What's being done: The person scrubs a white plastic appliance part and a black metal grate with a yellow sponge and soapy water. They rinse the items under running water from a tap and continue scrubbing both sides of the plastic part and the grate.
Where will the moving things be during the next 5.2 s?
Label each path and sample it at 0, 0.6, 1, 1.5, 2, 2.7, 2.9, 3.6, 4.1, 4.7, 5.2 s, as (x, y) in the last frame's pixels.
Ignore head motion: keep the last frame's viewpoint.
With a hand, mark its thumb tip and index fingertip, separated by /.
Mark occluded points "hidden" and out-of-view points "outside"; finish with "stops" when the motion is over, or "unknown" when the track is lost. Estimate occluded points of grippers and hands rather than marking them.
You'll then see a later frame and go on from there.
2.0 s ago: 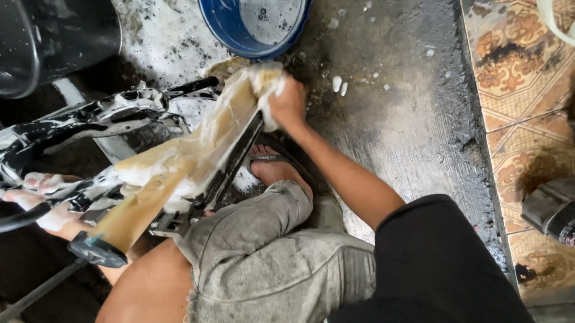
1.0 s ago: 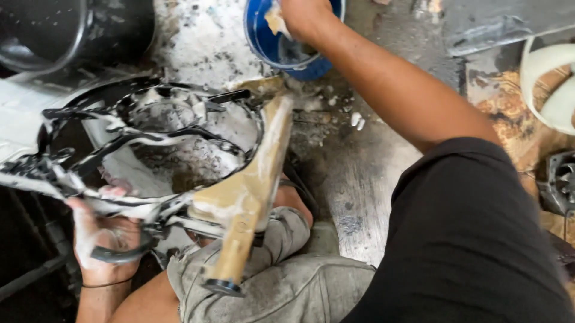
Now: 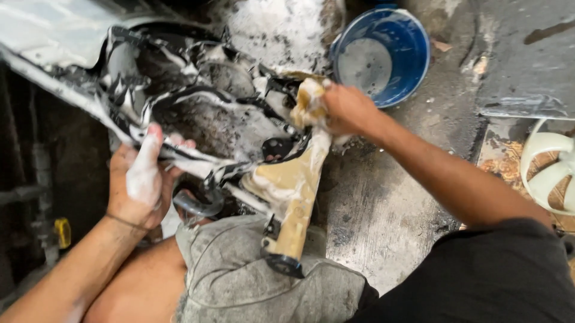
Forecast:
yellow sponge: (310, 104) (314, 103) (298, 81) (305, 86) (307, 106) (416, 125) (434, 129) (317, 126) (282, 119) (262, 120) (268, 89)
black fan shroud grate with white panel: (180, 112) (178, 110) (178, 101) (188, 105) (180, 112) (298, 112) (345, 87) (204, 4) (158, 20) (164, 15) (172, 5)
left hand: (155, 128)/(158, 131) (154, 124)/(163, 134) (157, 119)/(163, 121) (158, 119)/(164, 124) (167, 118)/(165, 123) (298, 116)/(273, 57) outside outside outside outside outside
right hand: (328, 119)/(317, 114) (330, 115)/(327, 119) (314, 96)/(316, 92) (316, 103)/(318, 103) (326, 120)/(327, 112) (402, 149)/(398, 122) (427, 155)/(421, 131) (323, 140)/(320, 119) (284, 127)/(300, 99) (265, 128)/(263, 115) (274, 99)/(273, 90)

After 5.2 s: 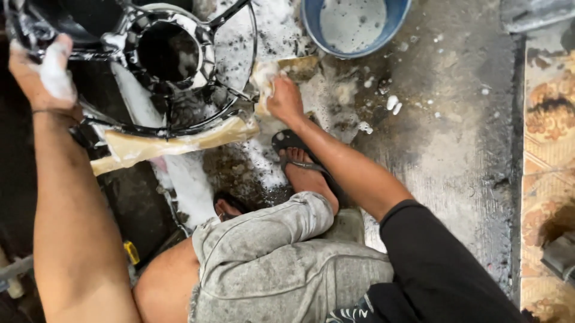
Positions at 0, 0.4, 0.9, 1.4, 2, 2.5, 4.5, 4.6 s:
yellow sponge: (264, 86) (268, 72) (266, 75) (280, 95) (354, 17) (352, 3) hidden outside
black fan shroud grate with white panel: (148, 49) (146, 50) (149, 47) (154, 46) (144, 35) (144, 35) (102, 43) (83, 39)
left hand: (64, 35)/(42, 18) (69, 48)/(49, 33) (59, 50)/(61, 62) (67, 57)/(53, 50) (41, 79)/(37, 74) (54, 84)/(63, 90) (52, 82)/(46, 93) (37, 81)/(38, 91)
right hand: (272, 93)/(270, 85) (276, 74)/(274, 57) (277, 83)/(275, 60) (295, 105)/(283, 86) (360, 7)/(359, 6) (361, 10)/outside unknown

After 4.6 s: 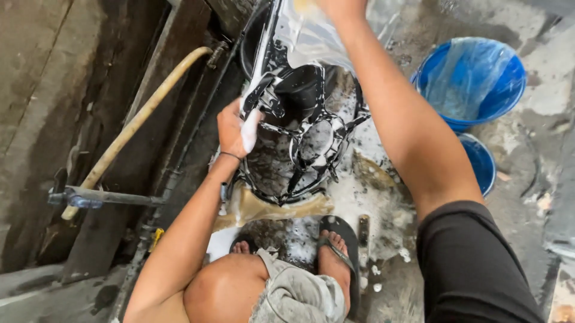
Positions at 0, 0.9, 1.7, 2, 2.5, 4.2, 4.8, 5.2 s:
yellow sponge: (305, 5) (261, 99) (394, 205) (394, 205) (394, 205) (394, 205) (394, 205) (435, 166)
black fan shroud grate with white panel: (305, 112) (301, 133) (297, 121) (275, 118) (310, 96) (310, 141) (322, 131) (317, 114)
left hand: (260, 114)/(252, 118) (272, 102)/(285, 106) (296, 122)/(287, 118) (250, 114)/(248, 108) (228, 92)/(234, 106) outside (309, 97)/(282, 74) (301, 100)/(289, 82)
right hand: (347, 10)/outside (314, 80)/(308, 89) (431, 147)/(438, 125) (385, 83)/(426, 67) (376, 113)/(399, 99) (370, 135)/(372, 142) (484, 167)/(488, 174) (465, 152)/(471, 143)

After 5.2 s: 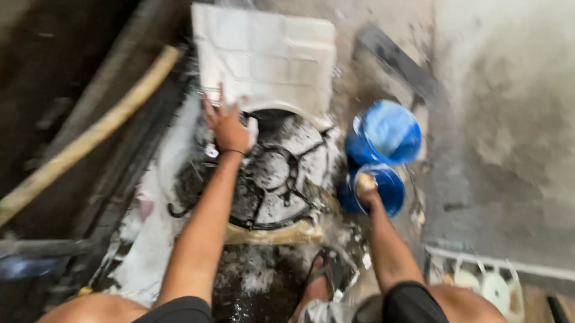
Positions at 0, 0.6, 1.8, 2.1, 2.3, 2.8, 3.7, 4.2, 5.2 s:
yellow sponge: (365, 185) (302, 45) (254, 25) (320, 26) (264, 40) (317, 33) (308, 51) (327, 52) (338, 22)
left hand: (251, 119)/(241, 100) (249, 120)/(248, 109) (247, 123)/(246, 105) (246, 117)/(246, 104) (246, 122)/(246, 106) (240, 127)/(246, 106) (252, 126)/(250, 111) (242, 131)/(252, 105) (256, 120)/(252, 107)
right hand: (360, 171)/(364, 165) (322, 62)/(342, 39) (272, 54)/(274, 39) (325, 46)/(328, 42) (259, 58)/(268, 57) (330, 47)/(334, 44) (311, 68)/(318, 62) (330, 75)/(338, 62) (353, 42)/(357, 37)

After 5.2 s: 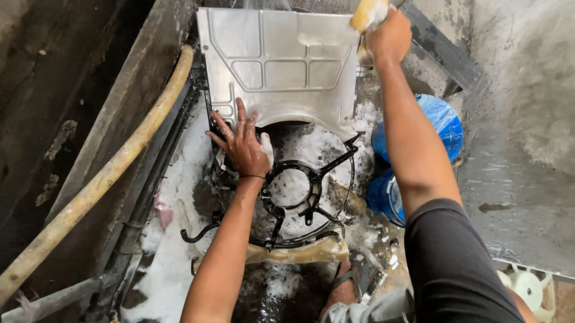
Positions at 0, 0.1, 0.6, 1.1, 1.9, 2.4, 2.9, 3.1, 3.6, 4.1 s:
yellow sponge: (369, 15) (369, 24) (372, 17) (393, 34) (359, 29) (320, 43) (235, 64) (297, 71) (350, 68) (354, 87)
right hand: (378, 28)/(383, 22) (379, 32)/(384, 32) (383, 28)/(388, 14) (393, 45)/(398, 32) (345, 39)/(352, 33) (323, 57)/(321, 39) (249, 91)/(244, 60) (302, 94)/(294, 65) (354, 80)/(355, 65) (359, 104)/(359, 89)

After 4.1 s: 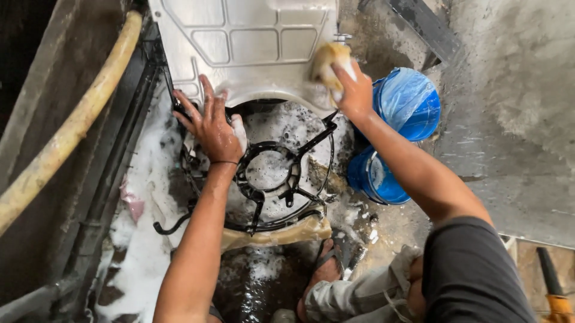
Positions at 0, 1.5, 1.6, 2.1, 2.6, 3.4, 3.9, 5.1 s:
yellow sponge: (330, 66) (391, 114) (410, 123) (473, 177) (250, 229) (193, 211) (268, 244) outside
black fan shroud grate with white panel: (261, 126) (281, 148) (288, 155) (348, 216) (315, 232) (276, 165) (307, 161) (276, 143)
left hand: (238, 112)/(230, 94) (230, 98)/(177, 82) (237, 100)/(184, 80) (337, 166)/(303, 110) (224, 174)/(273, 141) (194, 129)/(191, 113) (239, 105)/(234, 98) (195, 83)/(183, 98)
right hand: (335, 85)/(335, 68) (381, 111)/(393, 82) (398, 121)/(415, 86) (439, 177)/(514, 116) (234, 246)/(276, 200) (187, 227)/(220, 204) (287, 250)/(321, 226) (239, 43)/(231, 11)

